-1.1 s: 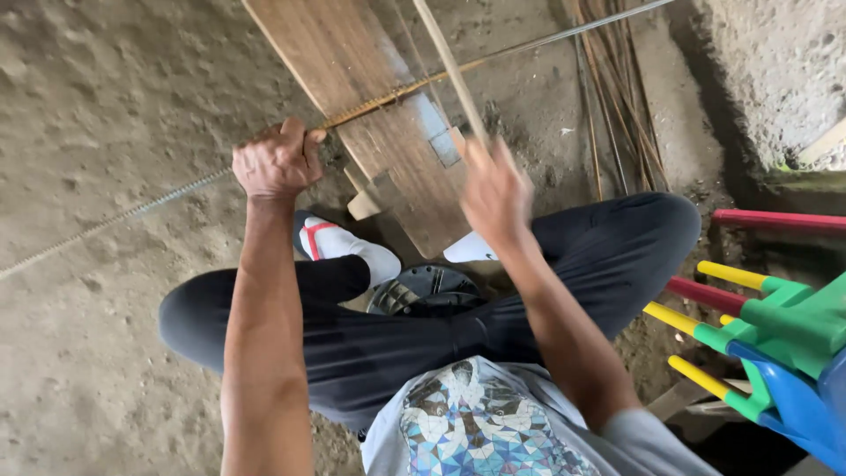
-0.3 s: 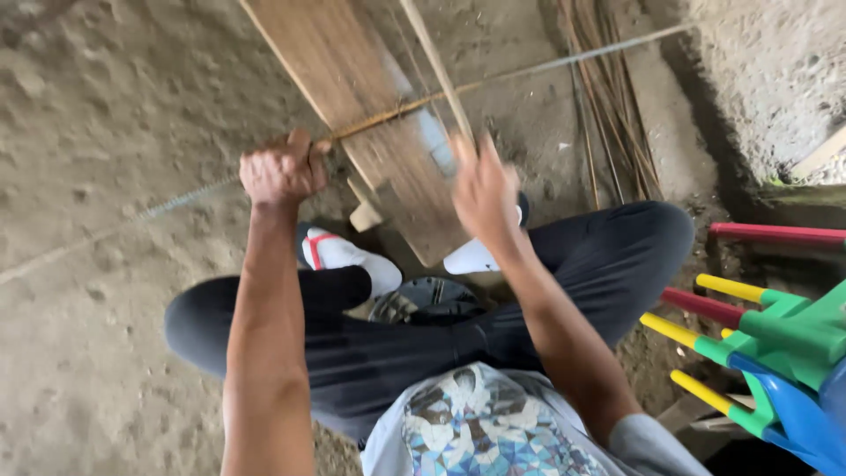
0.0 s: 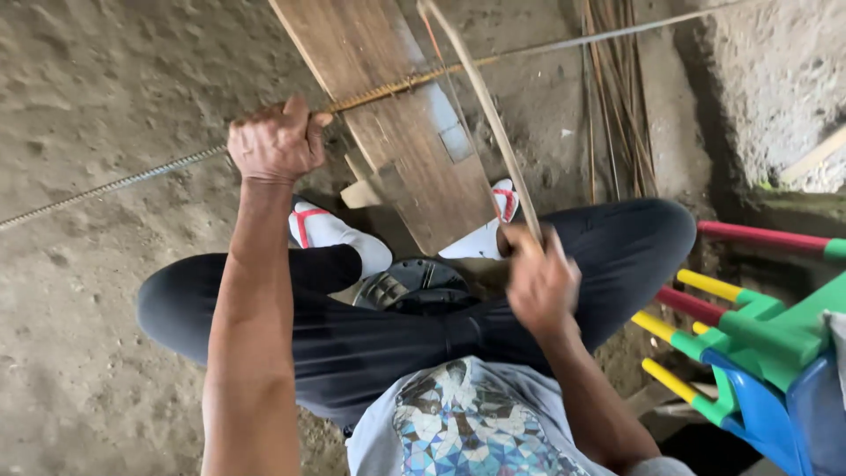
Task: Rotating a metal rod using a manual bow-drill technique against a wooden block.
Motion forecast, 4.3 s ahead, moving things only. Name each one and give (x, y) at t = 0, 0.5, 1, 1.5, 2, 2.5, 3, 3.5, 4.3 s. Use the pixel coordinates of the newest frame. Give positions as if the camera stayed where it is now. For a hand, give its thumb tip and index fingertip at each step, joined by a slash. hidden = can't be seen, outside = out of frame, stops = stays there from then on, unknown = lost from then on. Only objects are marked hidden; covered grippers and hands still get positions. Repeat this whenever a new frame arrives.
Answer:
hacksaw with bent rebar frame: (494, 122) (502, 152) (472, 80) (474, 39) (477, 41) (495, 68) (509, 134) (510, 137) (478, 48)
right hand: (522, 245)/(518, 229) (532, 277)/(521, 255) (509, 224)/(516, 196) (495, 142)/(485, 140) (491, 113)/(467, 123) (531, 185)/(506, 184) (534, 252)/(517, 253) (538, 268)/(520, 258) (496, 170)/(479, 160)

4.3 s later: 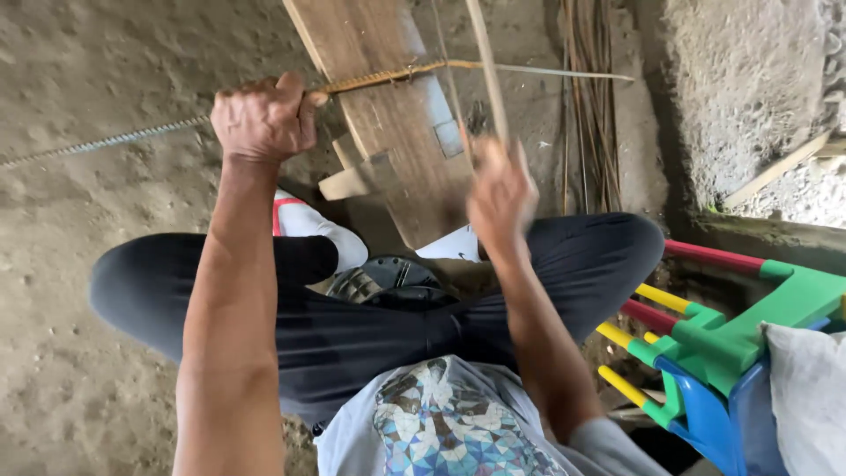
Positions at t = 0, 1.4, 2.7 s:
hacksaw with bent rebar frame: (484, 50) (486, 66) (534, 112)
right hand: (491, 172)/(474, 160) (488, 186)/(509, 163) (553, 236)/(533, 230)

